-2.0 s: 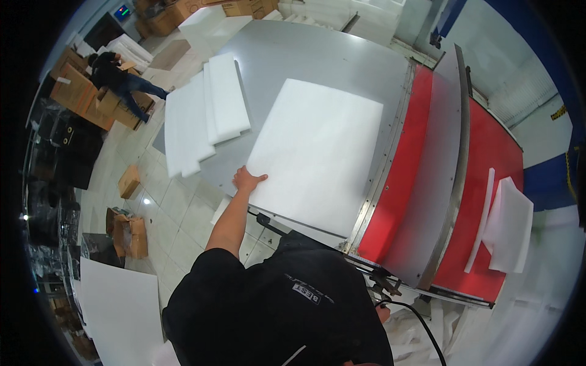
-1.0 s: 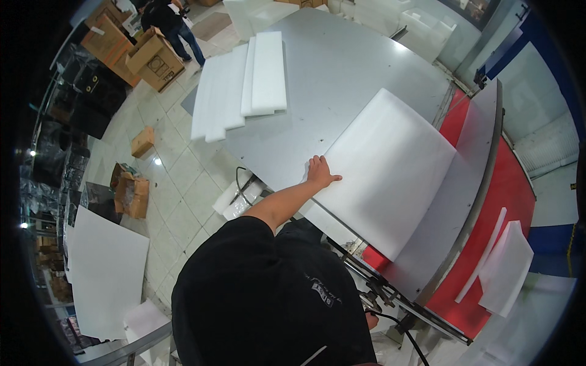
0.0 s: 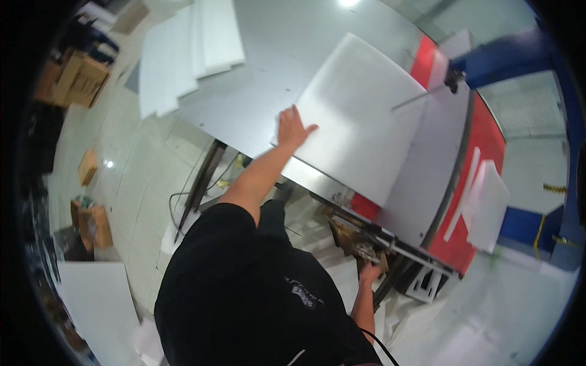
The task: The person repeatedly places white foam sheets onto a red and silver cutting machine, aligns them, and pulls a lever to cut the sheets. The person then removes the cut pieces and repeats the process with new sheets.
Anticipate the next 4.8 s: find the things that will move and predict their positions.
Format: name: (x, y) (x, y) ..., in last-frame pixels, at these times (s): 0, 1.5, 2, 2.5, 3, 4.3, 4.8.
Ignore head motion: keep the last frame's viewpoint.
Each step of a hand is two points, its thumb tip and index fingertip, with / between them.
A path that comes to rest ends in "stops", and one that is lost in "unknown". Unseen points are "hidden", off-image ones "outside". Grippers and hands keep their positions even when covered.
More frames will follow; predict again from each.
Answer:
large white foam sheet: (355, 119) (359, 118) (345, 111) (328, 110) (317, 110) (317, 110) (349, 134)
white rectangular foam piece: hidden hidden (391, 153) (391, 153) (393, 146) (219, 32) (219, 32)
metal handwheel with crank handle: (366, 253) (372, 242) (375, 249) (367, 257) (367, 253) (363, 263) (359, 260)
long grey metal guide fence: (440, 156) (440, 155) (436, 183) (437, 157) (442, 146) (432, 147) (432, 147)
left hand: (316, 126)/(292, 106) (327, 118)/(302, 96) (316, 123)/(294, 102) (293, 129)/(278, 112) (371, 190)/(356, 174) (247, 102)/(228, 101) (307, 152)/(293, 129)
right hand: (367, 259)/(371, 259) (374, 253)/(372, 260) (373, 260)/(372, 266) (367, 268)/(369, 272) (371, 266)/(371, 269) (368, 273)/(367, 277) (363, 270)/(362, 274)

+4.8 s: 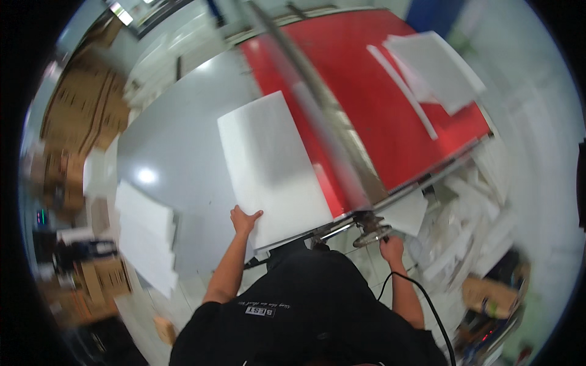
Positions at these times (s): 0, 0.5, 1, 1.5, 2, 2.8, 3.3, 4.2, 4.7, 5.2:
large white foam sheet: (272, 169) (277, 157) (260, 153) (260, 154) (257, 151) (277, 150) (278, 151) (285, 157) (269, 170) (273, 167)
metal handwheel with crank handle: (372, 236) (369, 230) (366, 229) (364, 228) (363, 227) (366, 232) (375, 226) (375, 213) (364, 205) (367, 200)
long grey metal guide fence: (328, 119) (328, 119) (328, 119) (328, 119) (328, 119) (328, 119) (328, 91) (348, 106) (331, 102) (340, 88)
red and silver sliding machine table: (279, 142) (279, 142) (279, 142) (279, 142) (279, 142) (279, 142) (267, 128) (284, 136) (274, 135) (284, 129)
left hand: (261, 213)/(240, 209) (261, 193)/(246, 192) (254, 189)/(236, 189) (255, 189)/(235, 188) (253, 187)/(233, 186) (266, 200)/(242, 189) (274, 193)/(248, 186) (300, 217)/(291, 206) (290, 227)/(277, 212) (296, 223)/(286, 210)
right hand: (381, 240)/(385, 242) (374, 239)/(377, 241) (372, 237)/(373, 238) (370, 234)/(372, 236) (369, 234)/(370, 234) (375, 237)/(378, 238) (382, 226)/(387, 230) (382, 218)/(384, 216) (373, 209)/(378, 210) (377, 205)/(382, 203)

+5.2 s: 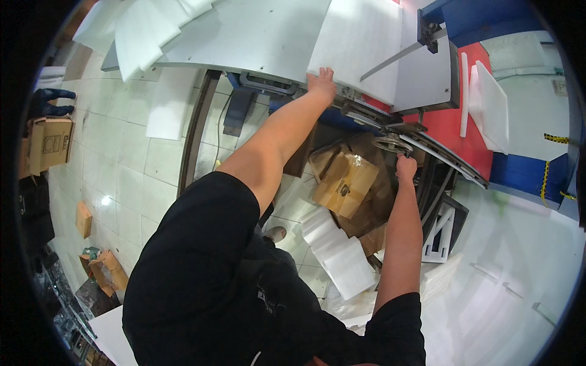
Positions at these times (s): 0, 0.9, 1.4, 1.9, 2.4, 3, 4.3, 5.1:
large white foam sheet: (350, 44) (328, 36) (326, 35) (326, 35) (326, 35) (326, 35) (326, 36) (321, 39)
white rectangular foam piece: hidden (383, 50) (383, 50) (383, 49) (386, 47) outside outside outside
metal handwheel with crank handle: (392, 145) (389, 149) (388, 156) (391, 157) (391, 157) (392, 168) (388, 173) (385, 173)
long grey metal guide fence: (426, 55) (427, 58) (430, 49) (432, 31) (433, 23) (447, 55) stops
red and silver sliding machine table: (366, 46) (357, 47) (356, 46) (358, 38) (364, 34) (359, 54) stops
left hand: (325, 99)/(327, 82) (301, 100)/(298, 88) (330, 104)/(323, 87) (360, 97)/(347, 93) (362, 98)/(350, 94) (233, 38)/(224, 38) (283, 81)/(270, 57) (278, 82)/(265, 57)
right hand: (400, 154)/(402, 160) (398, 159)/(401, 166) (398, 166)/(399, 173) (398, 164)/(399, 171) (400, 166)/(400, 175) (404, 174)/(405, 184) (405, 178)/(404, 187) (401, 178)/(400, 187)

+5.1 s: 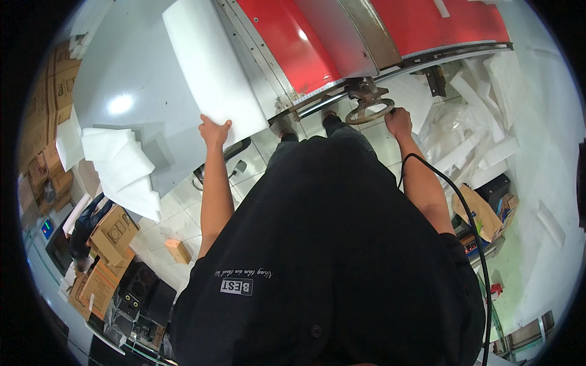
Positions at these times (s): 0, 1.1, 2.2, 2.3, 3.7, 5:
large white foam sheet: (212, 71) (220, 79) (222, 72) (224, 70) (268, 15) (267, 8)
long grey metal guide fence: (353, 32) (353, 32) (353, 32) (353, 32) (353, 32) outside
red and silver sliding machine table: (258, 50) (258, 50) (258, 50) (258, 50) (258, 50) (234, 20)
left hand: (230, 122)/(200, 115) (282, 100)/(252, 93) (219, 97)/(184, 96) (220, 88)/(185, 91) (282, 13)/(261, 2) outside
right hand: (387, 111)/(391, 115) (378, 110)/(386, 117) (381, 113)/(387, 119) (380, 112)/(387, 118) (383, 113)/(386, 118) (375, 104)/(378, 108)

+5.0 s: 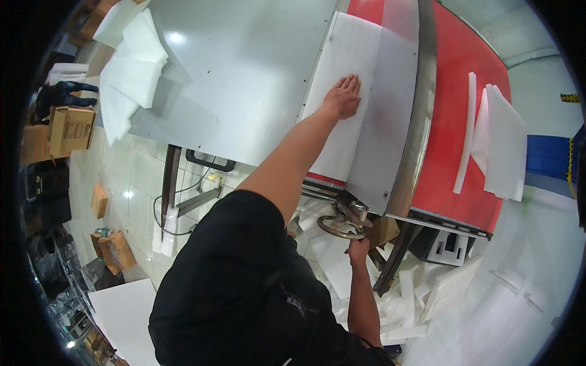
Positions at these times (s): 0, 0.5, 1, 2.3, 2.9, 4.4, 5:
large white foam sheet: (341, 96) (331, 135) (331, 122) (335, 124) (418, 67) (418, 67) (285, 103)
thin white foam strip: hidden hidden hidden (310, 88) (316, 79) (455, 71) (414, 82)
metal handwheel with crank handle: (341, 227) (342, 217) (350, 216) (344, 218) (342, 225) stops
long grey metal guide fence: (401, 105) (394, 118) (398, 130) (394, 116) (409, 69) (409, 125) (409, 125)
red and silver sliding machine table: (316, 82) (308, 93) (310, 102) (311, 86) (328, 63) (316, 120) (316, 120)
left hand: (356, 98)/(357, 79) (354, 124)/(355, 108) (360, 106)/(363, 94) (355, 117)/(359, 103) (304, 143)/(298, 128) (465, 111)/(463, 76) (269, 150)/(238, 133)

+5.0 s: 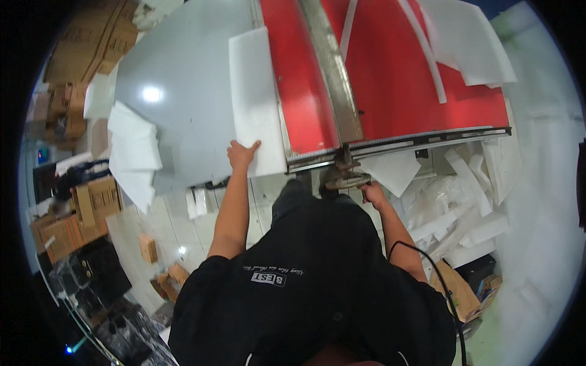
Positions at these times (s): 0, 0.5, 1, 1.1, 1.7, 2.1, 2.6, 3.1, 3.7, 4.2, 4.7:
large white foam sheet: (255, 101) (228, 125) (228, 128) (228, 128) (229, 127) (231, 131) (237, 133) (238, 132) (229, 129) (226, 126) (231, 121)
metal handwheel with crank handle: (348, 181) (349, 181) (348, 182) (348, 182) (345, 183) (331, 185) stops
long grey metal guide fence: (331, 69) (331, 69) (331, 69) (331, 69) (328, 92) (316, 100) (306, 103) (300, 106) (299, 89) stops
left hand: (260, 144)/(231, 143) (250, 149)/(231, 161) (249, 149)/(231, 160) (250, 149)/(233, 160) (251, 151)/(233, 163) (251, 152)/(234, 162) (253, 150)/(236, 162) (253, 150)/(235, 161) (250, 152)/(232, 162) (248, 149)/(231, 159) (265, 138)/(255, 116)
right hand: (359, 185)/(362, 191) (369, 182)/(371, 187) (374, 77)/(360, 85) (377, 75)/(364, 83) (358, 191)/(358, 203) (306, 204)/(315, 210) (304, 201)/(315, 208) (303, 199)/(315, 208) (365, 162)/(370, 153) (331, 125)/(335, 122) (380, 175)/(384, 176)

